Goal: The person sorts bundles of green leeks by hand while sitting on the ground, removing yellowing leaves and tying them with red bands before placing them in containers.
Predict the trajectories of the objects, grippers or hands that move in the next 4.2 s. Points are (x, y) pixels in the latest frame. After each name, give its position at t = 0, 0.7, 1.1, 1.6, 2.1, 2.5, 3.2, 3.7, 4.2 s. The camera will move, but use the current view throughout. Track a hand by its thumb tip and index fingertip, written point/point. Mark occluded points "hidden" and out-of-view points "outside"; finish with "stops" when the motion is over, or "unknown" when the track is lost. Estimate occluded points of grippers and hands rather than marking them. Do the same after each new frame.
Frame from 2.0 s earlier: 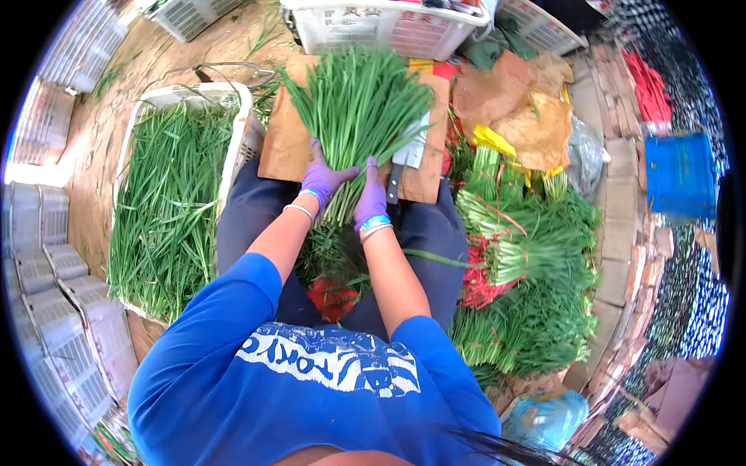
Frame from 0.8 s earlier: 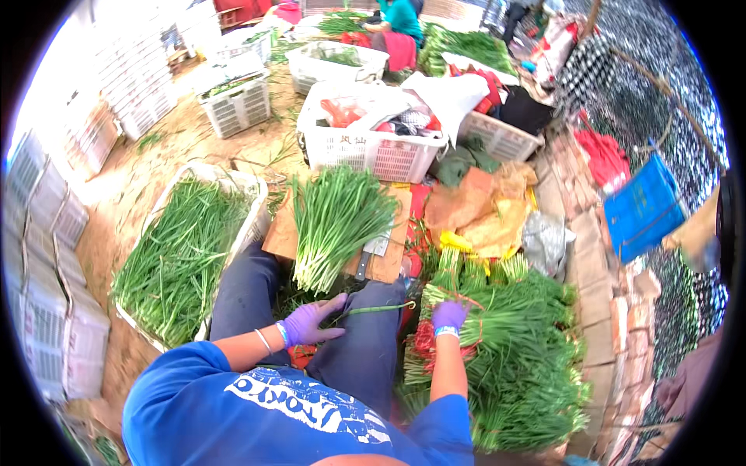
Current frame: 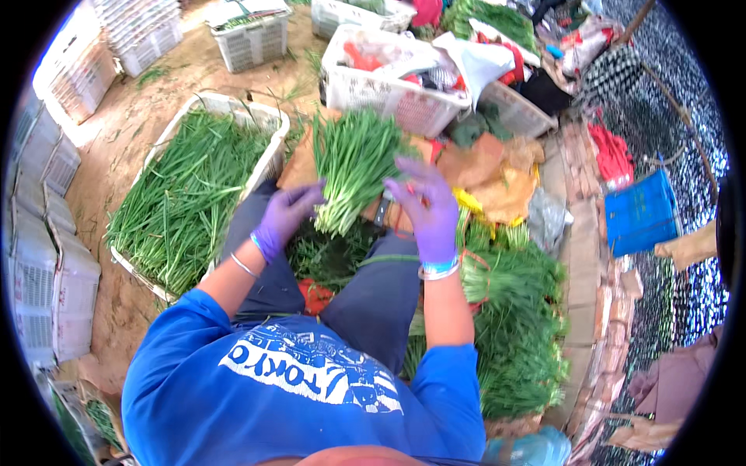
large bunch of green leeks: (352, 165) (352, 165) (352, 165) (352, 165) (352, 165) (352, 165) (362, 153) (355, 172) (353, 186)
red tying band: (402, 210) (355, 190) (305, 236) (360, 241) hidden hidden hidden hidden (387, 219)
left hand: (320, 196)/(324, 188) (346, 172)/(344, 171) (271, 191)/(267, 193) (301, 176)/(297, 177) (306, 172)/(303, 176) (316, 169)/(312, 172) (333, 158)/(333, 160) (353, 208)/(352, 207) (317, 195)/(315, 199)
right hand: (395, 191)/(402, 187) (348, 205)/(344, 210) (341, 275)/(331, 285) (365, 247)/(361, 248) (389, 208)/(390, 215) (392, 193)/(396, 201) (387, 183)/(390, 189) (402, 201)/(391, 201) (429, 224)/(417, 218)

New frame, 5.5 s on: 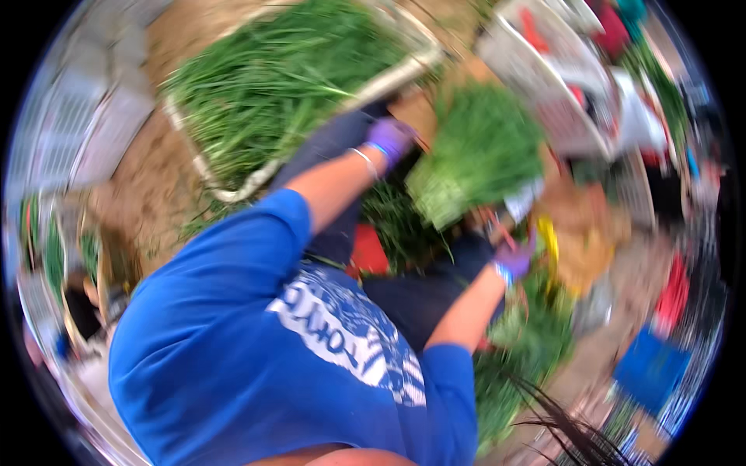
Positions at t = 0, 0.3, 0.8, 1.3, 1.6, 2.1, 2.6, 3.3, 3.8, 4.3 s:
large bunch of green leeks: (476, 151) (476, 151) (476, 151) (476, 151) (476, 151) (476, 151) (476, 151) (479, 166) (487, 164) (487, 164)
red tying band: hidden (495, 217) (503, 231) (371, 28) (400, 47) (495, 144) (523, 290) (519, 280) (524, 275) (528, 289)
left hand: (415, 133)/(412, 138) (398, 112)/(400, 113) (378, 76)/(386, 77) (335, 22)/(351, 17) (379, 38)/(390, 31) (558, 113)/(576, 122) (426, 121)/(400, 97) (468, 178)/(431, 134) (463, 192)/(449, 133) (464, 186)/(447, 133)
right hand: (519, 231)/(532, 223) (533, 238)/(537, 225) (535, 238)/(540, 225) (545, 175)/(538, 166) (545, 153)/(535, 153) (512, 212)/(508, 198) (522, 224)/(520, 218) (479, 197)/(468, 206) (498, 217)/(486, 219) (526, 233)/(518, 236)

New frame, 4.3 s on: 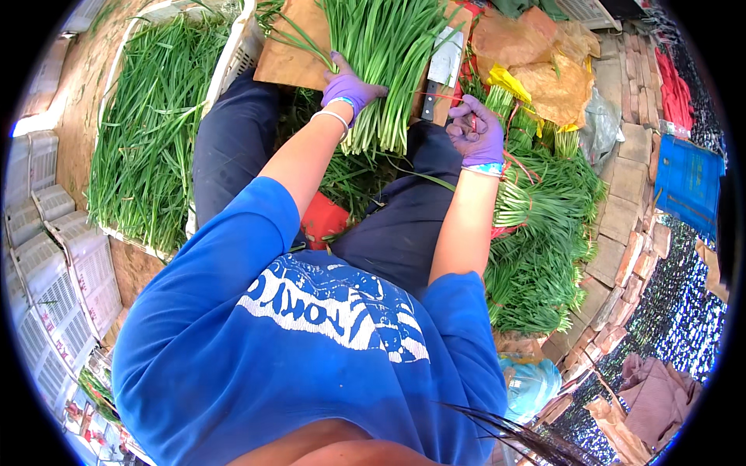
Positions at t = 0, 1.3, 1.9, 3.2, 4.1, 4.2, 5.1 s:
large bunch of green leeks: (382, 58) (292, 149) stops
red tying band: (511, 160) (330, 120) (333, 170) (324, 179) (322, 196) (317, 196) hidden
left hand: (383, 92)/(332, 54) (349, 146)/(376, 145) (303, 170)/(317, 138) (291, 172)/(301, 157) (314, 203)/(324, 193) (309, 202)/(313, 193) (327, 204)/(329, 198)
right hand: (474, 101)/(466, 110) (393, 206)/(386, 183) (329, 184)/(310, 196) (329, 194)/(325, 194) (327, 206)/(332, 207) (326, 209)/(327, 212) (340, 197)/(338, 198)

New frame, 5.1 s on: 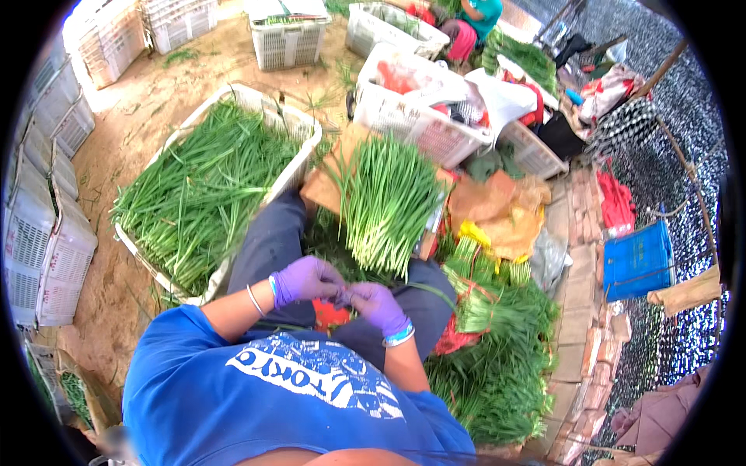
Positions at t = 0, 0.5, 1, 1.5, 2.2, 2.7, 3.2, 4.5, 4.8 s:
large bunch of green leeks: (387, 200) (387, 200) (383, 194) (385, 187) (374, 184) (378, 185) (373, 194) stops
left hand: (342, 294)/(342, 293) (329, 281)/(337, 271) (354, 226)/(323, 199) (375, 233)/(342, 204) (363, 235)/(337, 194) (360, 214)/(341, 185) (346, 263)/(350, 266) (305, 200)/(300, 201) (322, 178)/(318, 181)
right hand: (346, 298)/(343, 300) (346, 290)/(341, 295) (412, 240)/(402, 236) (395, 243)/(389, 244) (366, 230)/(360, 233) (391, 245)/(381, 243) (342, 273)/(330, 277) (383, 263)/(381, 264) (393, 248)/(391, 256)

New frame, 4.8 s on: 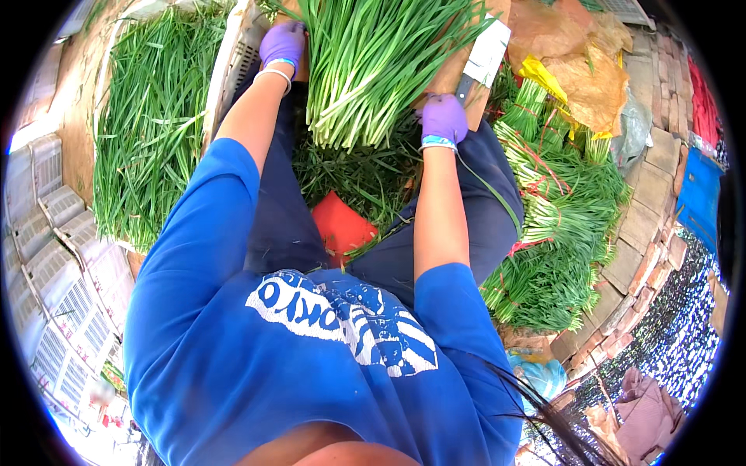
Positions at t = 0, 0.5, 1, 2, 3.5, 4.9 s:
large bunch of green leeks: (375, 58) (360, 52) (359, 38) (380, 55) (361, 39) (337, 34)
red tying band: hidden hidden hidden (345, 64) (399, 69) (347, 70)
left hand: (302, 27)/(300, 30) (325, 67)/(328, 62) (340, 77)/(338, 67) (345, 70)/(342, 64) (336, 66)/(331, 64) (350, 71)/(348, 62)
right hand: (430, 97)/(429, 105) (388, 66)/(377, 68) (338, 80)/(347, 82) (430, 102)/(460, 92) (387, 75)/(387, 71) (345, 72)/(359, 74)

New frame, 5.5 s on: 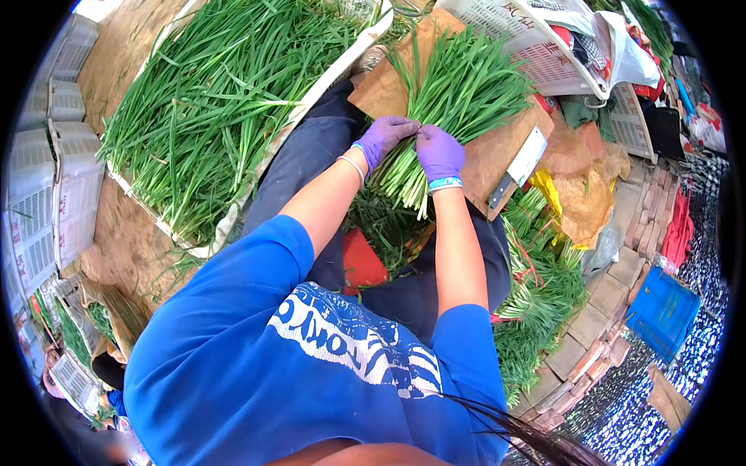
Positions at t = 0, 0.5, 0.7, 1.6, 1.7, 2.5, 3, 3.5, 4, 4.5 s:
large bunch of green leeks: (449, 107) (451, 111) (446, 101) (443, 95) (447, 95) (442, 105) (439, 112) (441, 110) (444, 119) (442, 121)
red tying band: (418, 128) (433, 143) (418, 130) (422, 137) (423, 137) (421, 138) (422, 136) (422, 135) (425, 139) (427, 138)
few loose leek stalks: hidden hidden hidden hidden hidden hidden (423, 151) (423, 171) (544, 272) (480, 206)
left hand: (416, 129)/(421, 129) (414, 122)/(416, 124) (390, 112)/(394, 109) (429, 112)/(416, 101) (430, 107)/(418, 98) (413, 106)/(416, 103) (402, 142)/(374, 106) (405, 158)/(388, 123) (427, 180)/(403, 169) (401, 193)/(377, 199)
right hand: (419, 132)/(423, 135) (412, 137)/(448, 136) (390, 125)/(449, 143) (390, 127)/(442, 129) (390, 127)/(442, 131) (391, 128)/(439, 128) (405, 166)/(434, 164) (394, 206)/(397, 220) (523, 323)/(502, 309) (456, 212)/(434, 198)

